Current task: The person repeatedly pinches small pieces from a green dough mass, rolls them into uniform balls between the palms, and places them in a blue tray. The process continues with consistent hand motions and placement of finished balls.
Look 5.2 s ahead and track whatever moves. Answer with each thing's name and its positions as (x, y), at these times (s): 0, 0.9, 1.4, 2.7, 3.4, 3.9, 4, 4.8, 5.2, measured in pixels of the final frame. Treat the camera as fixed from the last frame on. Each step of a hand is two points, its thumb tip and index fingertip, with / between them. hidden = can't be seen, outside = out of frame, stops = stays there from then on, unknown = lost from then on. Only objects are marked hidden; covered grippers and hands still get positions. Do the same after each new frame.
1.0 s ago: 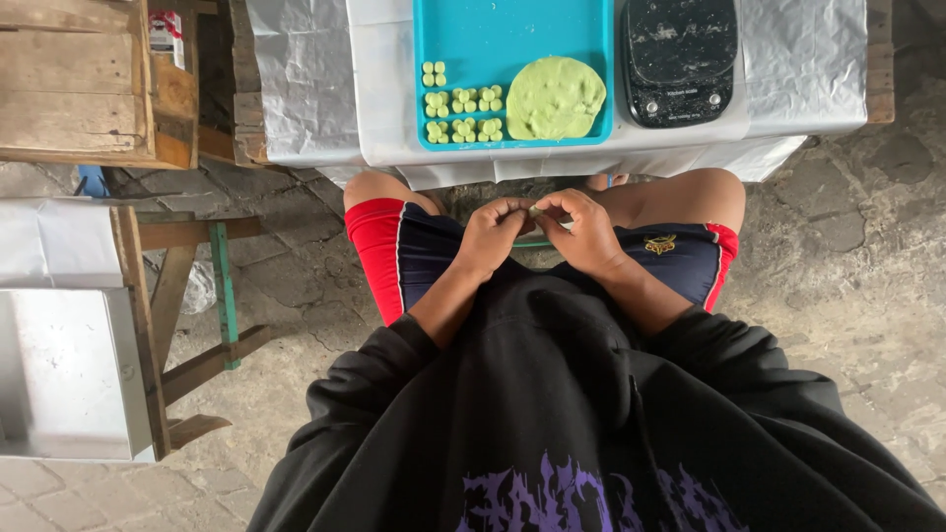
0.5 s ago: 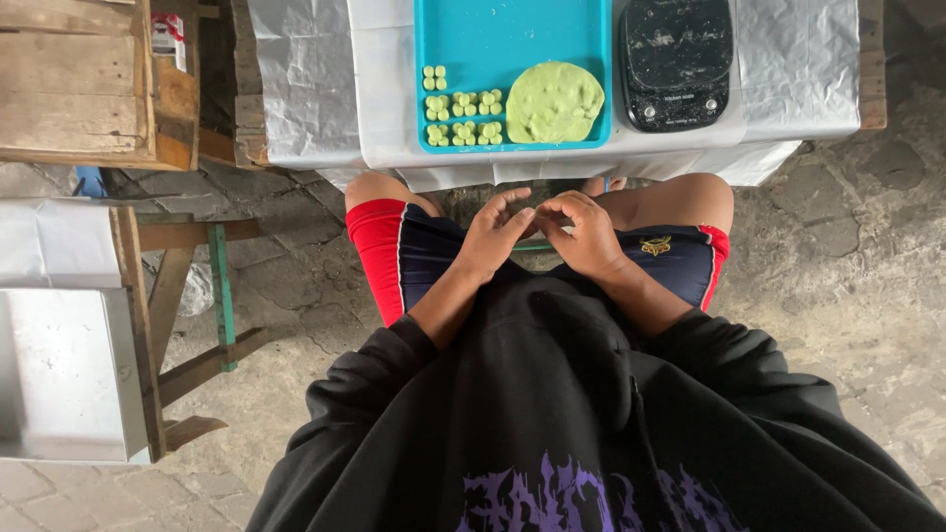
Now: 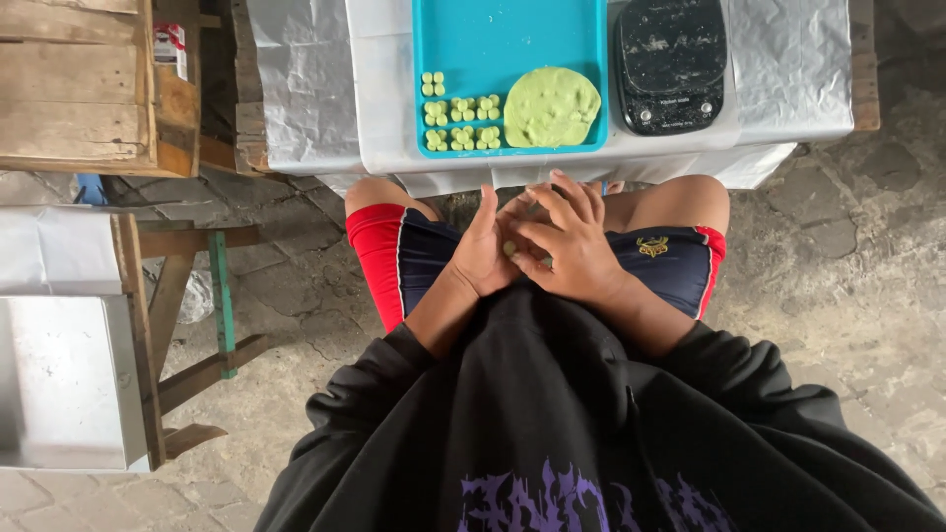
left hand: (480, 183)/(551, 183) (481, 230)/(539, 167) (454, 239)/(527, 143) (438, 194)/(497, 139) (419, 172)/(491, 122) (472, 305)/(480, 165) (469, 187)/(536, 138) (437, 167)/(512, 120) (429, 172)/(488, 122)
right hand: (512, 249)/(516, 227) (485, 366)/(493, 236) (522, 210)/(561, 192) (452, 353)/(440, 243) (461, 297)/(467, 187) (485, 250)/(509, 136) (483, 247)/(509, 130) (471, 253)/(492, 134) (453, 249)/(470, 129)

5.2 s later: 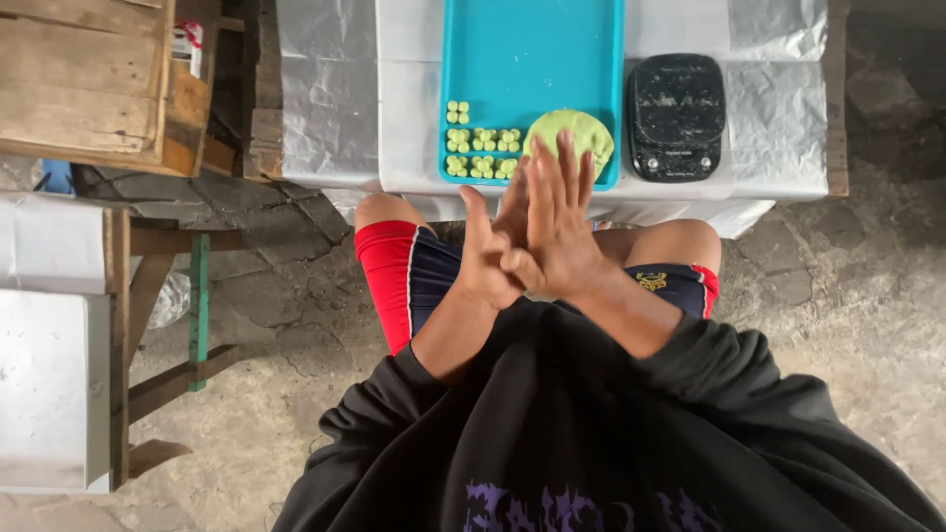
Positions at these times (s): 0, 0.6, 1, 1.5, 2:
left hand: (468, 200)/(524, 159) (453, 217)/(517, 167) (458, 177)/(526, 131) (457, 158)/(553, 136) (457, 143)/(541, 127)
right hand: (497, 277)/(529, 167) (498, 268)/(518, 157) (491, 243)/(516, 133) (576, 148)/(581, 68) (505, 214)/(507, 199)

